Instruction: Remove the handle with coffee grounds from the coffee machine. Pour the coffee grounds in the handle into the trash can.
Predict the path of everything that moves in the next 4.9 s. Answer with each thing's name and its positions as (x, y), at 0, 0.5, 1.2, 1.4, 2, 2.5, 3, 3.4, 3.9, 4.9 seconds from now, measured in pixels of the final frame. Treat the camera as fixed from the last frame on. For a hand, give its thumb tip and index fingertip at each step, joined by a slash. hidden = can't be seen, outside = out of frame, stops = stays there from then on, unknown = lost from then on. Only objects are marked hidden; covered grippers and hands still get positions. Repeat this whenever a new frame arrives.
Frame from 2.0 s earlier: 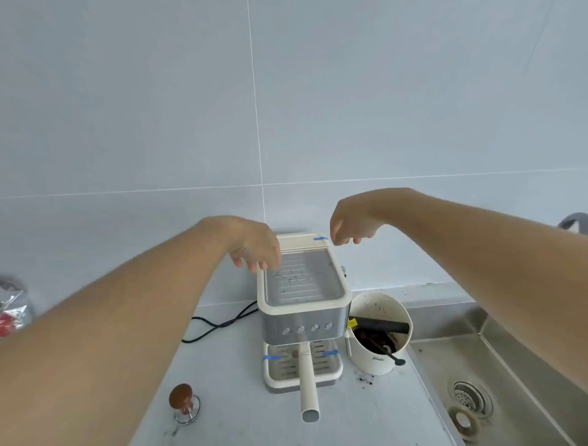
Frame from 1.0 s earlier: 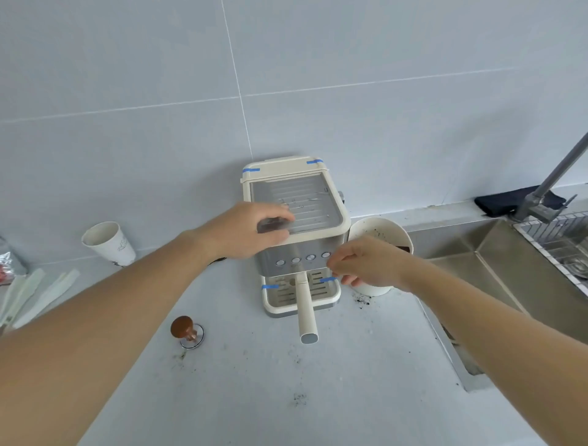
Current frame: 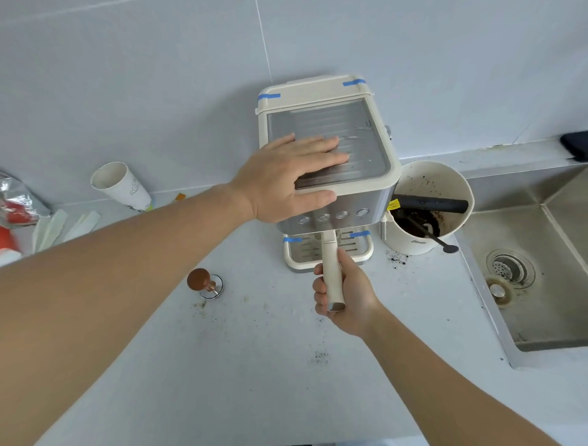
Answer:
portafilter with cream handle: (332, 267) (329, 264) (310, 262) (299, 260) (278, 251) (292, 255) (299, 281) (336, 313) (427, 317) (548, 223)
left hand: (331, 190)/(344, 152) (332, 190)/(344, 152) (334, 189)/(346, 152) (333, 190)/(345, 152) (333, 189)/(345, 152) (334, 189)/(346, 152) (333, 190)/(346, 152) (333, 190)/(345, 153) (333, 193)/(343, 151) (377, 136)/(358, 126)
right hand: (336, 249)/(319, 276) (334, 251)/(317, 277) (317, 252)/(299, 271) (295, 256)/(286, 260) (262, 250)/(270, 247) (267, 260)/(272, 260) (276, 294)/(278, 295) (318, 335)/(316, 328) (412, 351)/(391, 331) (535, 257)/(499, 242)

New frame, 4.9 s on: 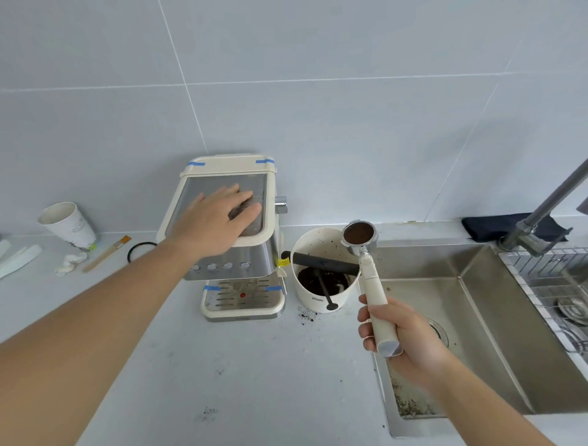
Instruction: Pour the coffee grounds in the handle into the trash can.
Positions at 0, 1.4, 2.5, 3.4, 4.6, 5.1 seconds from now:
portafilter with cream handle: (372, 285) (358, 263) (352, 260) stops
right hand: (366, 314)/(354, 301) (367, 289)/(359, 287) (365, 287)/(363, 261) (362, 287)/(361, 262) (361, 288)/(360, 262) (361, 290)/(363, 267)

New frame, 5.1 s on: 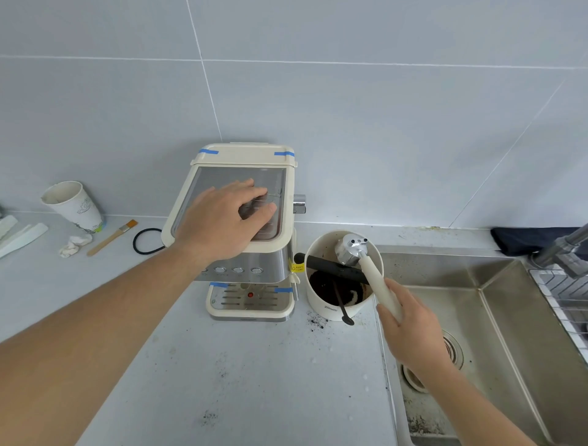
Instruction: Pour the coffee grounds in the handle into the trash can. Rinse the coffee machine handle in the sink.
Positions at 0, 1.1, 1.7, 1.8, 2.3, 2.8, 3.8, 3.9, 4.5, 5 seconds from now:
portafilter with cream handle: (372, 274) (368, 303) (461, 316) (486, 318) (566, 339) outside (576, 325) (574, 324) (560, 322) (568, 322)
left hand: (270, 203)/(266, 187) (275, 214)/(266, 192) (312, 207)/(313, 202) (339, 205)/(339, 204) (521, 311)/(529, 315) outside (577, 311)/(578, 309) (574, 312)/(574, 308) (562, 313)/(563, 309) (568, 314)/(576, 309)
right hand: (381, 305)/(385, 279) (370, 326)/(358, 324) (472, 348)/(442, 348) (492, 348)/(466, 355) (586, 373)/(548, 358) outside outside outside outside outside

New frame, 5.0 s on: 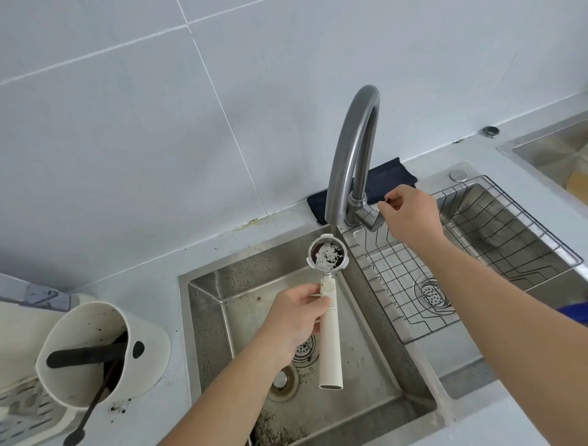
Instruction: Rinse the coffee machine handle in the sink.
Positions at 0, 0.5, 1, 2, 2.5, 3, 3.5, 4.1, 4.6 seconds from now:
portafilter with cream handle: (329, 311) (325, 308) (324, 308) (322, 304) (337, 302) (337, 307) (328, 314) (311, 315) (316, 304)
left hand: (330, 300)/(336, 291) (326, 299)/(331, 289) (324, 299)/(329, 288) (321, 299)/(324, 284) (334, 293)/(346, 282) (339, 291)/(350, 287) (335, 297)/(337, 292) (318, 301)/(326, 291) (320, 297)/(329, 282)

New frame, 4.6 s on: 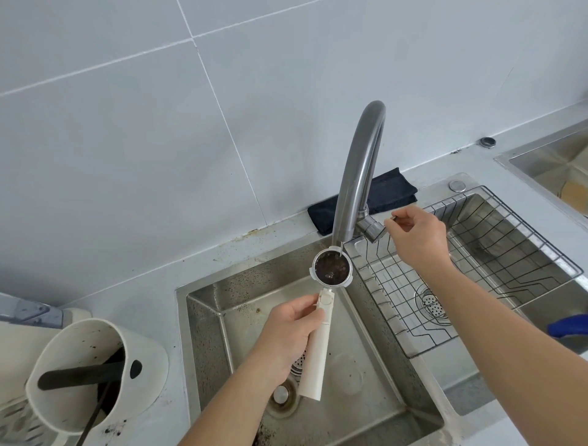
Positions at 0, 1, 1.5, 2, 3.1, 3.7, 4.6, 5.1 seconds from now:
portafilter with cream handle: (322, 320) (317, 334) (298, 307) (296, 291) (325, 314) (332, 323) (299, 317) (304, 294)
left hand: (325, 313)/(334, 297) (325, 321)/(334, 310) (301, 302)/(310, 287) (297, 301)/(302, 282) (329, 305)/(330, 285) (338, 309)/(343, 300) (309, 304)/(314, 292) (310, 289)/(313, 269)

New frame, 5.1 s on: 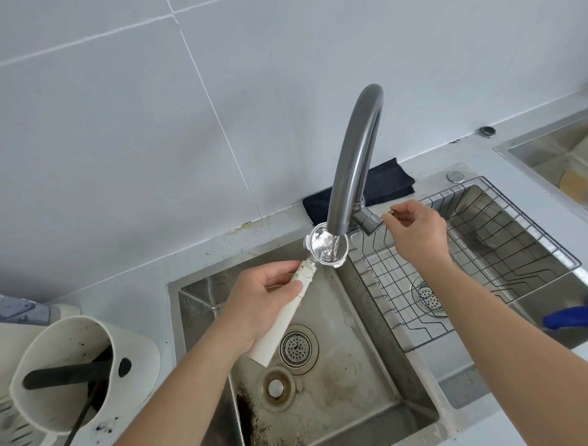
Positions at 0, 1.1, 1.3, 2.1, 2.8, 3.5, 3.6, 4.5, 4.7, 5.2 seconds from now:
portafilter with cream handle: (297, 290) (307, 319) (296, 316) (312, 302) (306, 304) (312, 298) (314, 304) (327, 312) (328, 306) (331, 280)
left hand: (303, 284)/(307, 263) (313, 304)/(320, 297) (305, 305)/(310, 290) (322, 306)/(321, 276) (312, 305)/(313, 279) (313, 304)/(318, 279) (317, 304)/(322, 281) (328, 298)/(342, 285) (330, 290)/(345, 282) (332, 263)/(343, 265)

